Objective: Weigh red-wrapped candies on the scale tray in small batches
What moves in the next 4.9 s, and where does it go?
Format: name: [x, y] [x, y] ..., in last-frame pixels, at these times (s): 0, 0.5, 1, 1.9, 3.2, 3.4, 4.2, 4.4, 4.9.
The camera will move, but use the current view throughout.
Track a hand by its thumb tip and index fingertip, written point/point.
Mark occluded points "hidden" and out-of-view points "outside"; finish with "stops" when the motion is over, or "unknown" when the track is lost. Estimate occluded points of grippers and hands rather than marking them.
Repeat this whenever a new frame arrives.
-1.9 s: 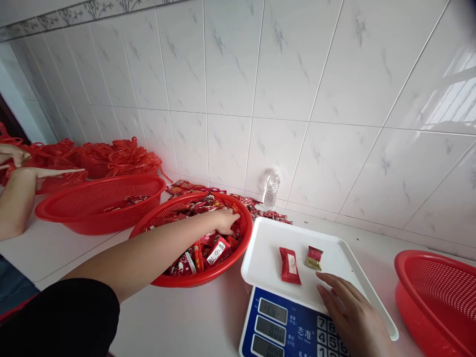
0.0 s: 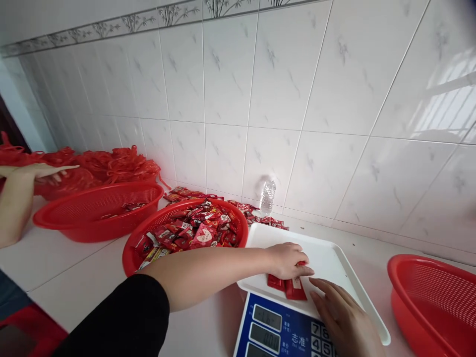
red candy packet with white label: [295, 289] [295, 289] [295, 289] [295, 289] [295, 289] [299, 286] [309, 279] [309, 281] [319, 269]
small orange-red candy: [301, 264] [291, 255] [291, 255] [291, 255] [291, 255] [291, 255] [291, 255] [295, 256] hidden
small plain red candy: hidden hidden hidden hidden hidden [308, 283] [343, 282] stops
left hand: [316, 277]/[310, 271] [228, 238]/[235, 232] [231, 245]/[233, 243] [226, 244]/[224, 236] [291, 243]/[295, 232] [311, 296]/[315, 253] [296, 267]/[300, 270] [314, 275]/[302, 244] [323, 290]/[316, 268]
right hand: [317, 294]/[310, 283] [315, 296]/[310, 282] [316, 296]/[310, 283] [316, 297]/[310, 284] [318, 291]/[313, 273] [320, 303]/[320, 276] [353, 291]/[352, 283] stops

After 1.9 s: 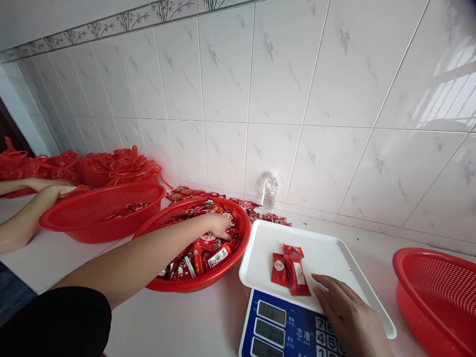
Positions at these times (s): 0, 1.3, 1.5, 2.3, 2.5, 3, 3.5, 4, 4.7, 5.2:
red candy packet with white label: [298, 277] [298, 277] [299, 277] [304, 276] [304, 278] [313, 267] [305, 228] [290, 260] [299, 258] [284, 235]
small plain red candy: hidden hidden [312, 278] [347, 277] stops
left hand: [229, 241]/[226, 234] [293, 239]/[297, 228] [315, 292]/[319, 249] [299, 263]/[303, 266] [317, 270]/[305, 240] [327, 285]/[319, 263] [310, 237]/[311, 229] [301, 280]/[302, 254] [303, 271]/[305, 267] [284, 243]/[295, 232]
right hand: [319, 292]/[313, 279] [322, 286]/[316, 269] [324, 298]/[324, 272] [358, 286]/[357, 278] [362, 285]/[360, 277] [360, 285]/[358, 278] stops

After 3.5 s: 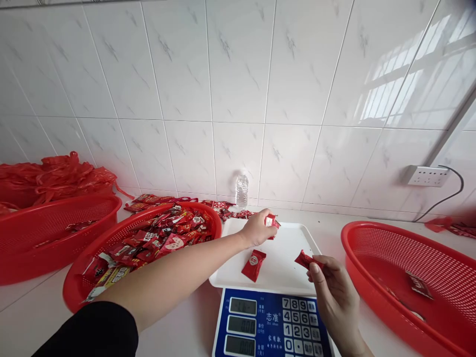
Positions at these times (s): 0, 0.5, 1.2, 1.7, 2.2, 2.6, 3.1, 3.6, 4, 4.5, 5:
red candy packet with white label: [271, 223] [258, 257] [267, 253] [252, 234] [250, 251] [259, 249] [233, 231] [188, 235] [258, 261] [325, 232] hidden
small plain red candy: [304, 261] [304, 261] [303, 261] [302, 261] [301, 263] [301, 264] [303, 270] [296, 268] [290, 266] [353, 249] [351, 263]
left hand: [275, 231]/[276, 224] [268, 274]/[269, 248] [271, 264]/[273, 260] [252, 241]/[262, 229] [264, 266]/[260, 236] [261, 257]/[263, 251] [246, 236]/[244, 227] [204, 237]/[202, 227] [275, 246]/[266, 245] [343, 221]/[332, 222] [409, 214]/[399, 226]
right hand: [313, 267]/[312, 260] [313, 267]/[312, 261] [312, 268]/[311, 262] [311, 268]/[311, 263] [309, 268]/[308, 262] [309, 271]/[308, 264] [309, 282]/[311, 272] unknown

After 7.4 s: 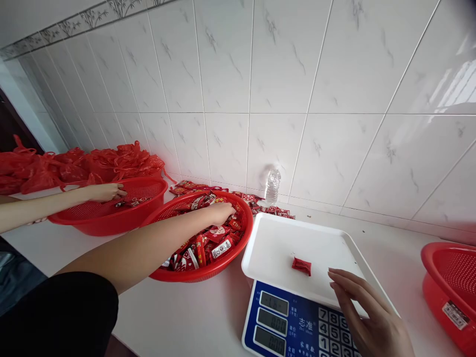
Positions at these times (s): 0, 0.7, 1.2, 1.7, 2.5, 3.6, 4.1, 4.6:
red and black candy: hidden hidden [241, 205] [273, 246] stops
orange-red candy with yellow lettering: hidden hidden [247, 210] [283, 256] stops
red and white snack packet: hidden hidden hidden hidden hidden hidden [229, 219] [236, 210]
left hand: [225, 224]/[235, 217] [242, 236]/[243, 233] [250, 216]/[247, 212] [277, 225]/[278, 221] [230, 243]/[236, 244] [219, 237]/[240, 231] [226, 226]/[229, 226] [238, 211]/[232, 208]

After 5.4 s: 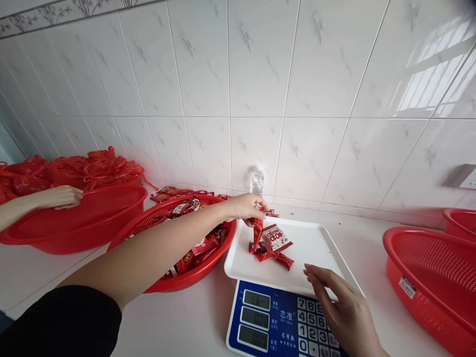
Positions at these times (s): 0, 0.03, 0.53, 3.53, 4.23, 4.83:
red and yellow snack packet: [257, 231] [259, 233] [295, 259] [261, 299] [313, 254] [298, 249]
bunch of red wrapped candies: hidden hidden hidden [240, 331] [248, 329] [251, 325]
left hand: [267, 221]/[270, 214] [267, 221]/[271, 214] [303, 239]/[298, 230] [261, 308]/[268, 323] [273, 331]/[281, 324] [276, 344]/[286, 330]
right hand: [315, 281]/[306, 271] [315, 281]/[306, 271] [299, 285]/[305, 252] unknown

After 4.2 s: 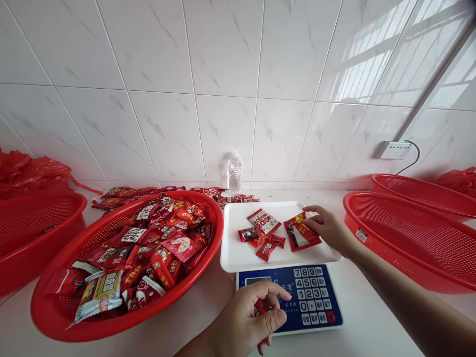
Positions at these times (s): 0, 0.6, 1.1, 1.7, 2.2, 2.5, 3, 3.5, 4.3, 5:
red and black candy: [248, 234] [248, 234] [248, 230] [276, 314] [281, 311] [283, 311] [284, 314] stops
red and white snack packet: [264, 222] [264, 222] [264, 222] [264, 222] [264, 222] [254, 215] [260, 218] [263, 212] [275, 226] [368, 190]
red and yellow snack packet: [301, 231] [295, 229] [295, 229] [295, 229] [276, 225] [276, 215] [270, 205] hidden hidden [359, 200]
small red candy with pale print: [266, 250] [266, 250] [266, 250] [266, 250] [266, 250] [273, 247] [283, 242] hidden hidden hidden
bunch of red wrapped candies: [263, 322] [264, 317] [263, 313] [271, 336] [273, 338] [272, 337] [272, 340] [274, 342] stops
left hand: [289, 314]/[290, 303] [294, 325]/[296, 307] [286, 310]/[291, 303] [277, 290]/[289, 298] [283, 300]/[290, 299] [284, 306]/[289, 301] [283, 311]/[290, 305] [288, 310]/[292, 304] [290, 315]/[293, 305] [289, 316]/[293, 305]
right hand: [304, 218]/[301, 212] [284, 231]/[275, 224] [251, 235]/[241, 223] [285, 275]/[273, 251] [263, 241]/[258, 215] [251, 252]/[242, 236] [259, 231]/[256, 208] [259, 215]/[259, 211] [275, 229]/[268, 219] [364, 197]/[358, 189]

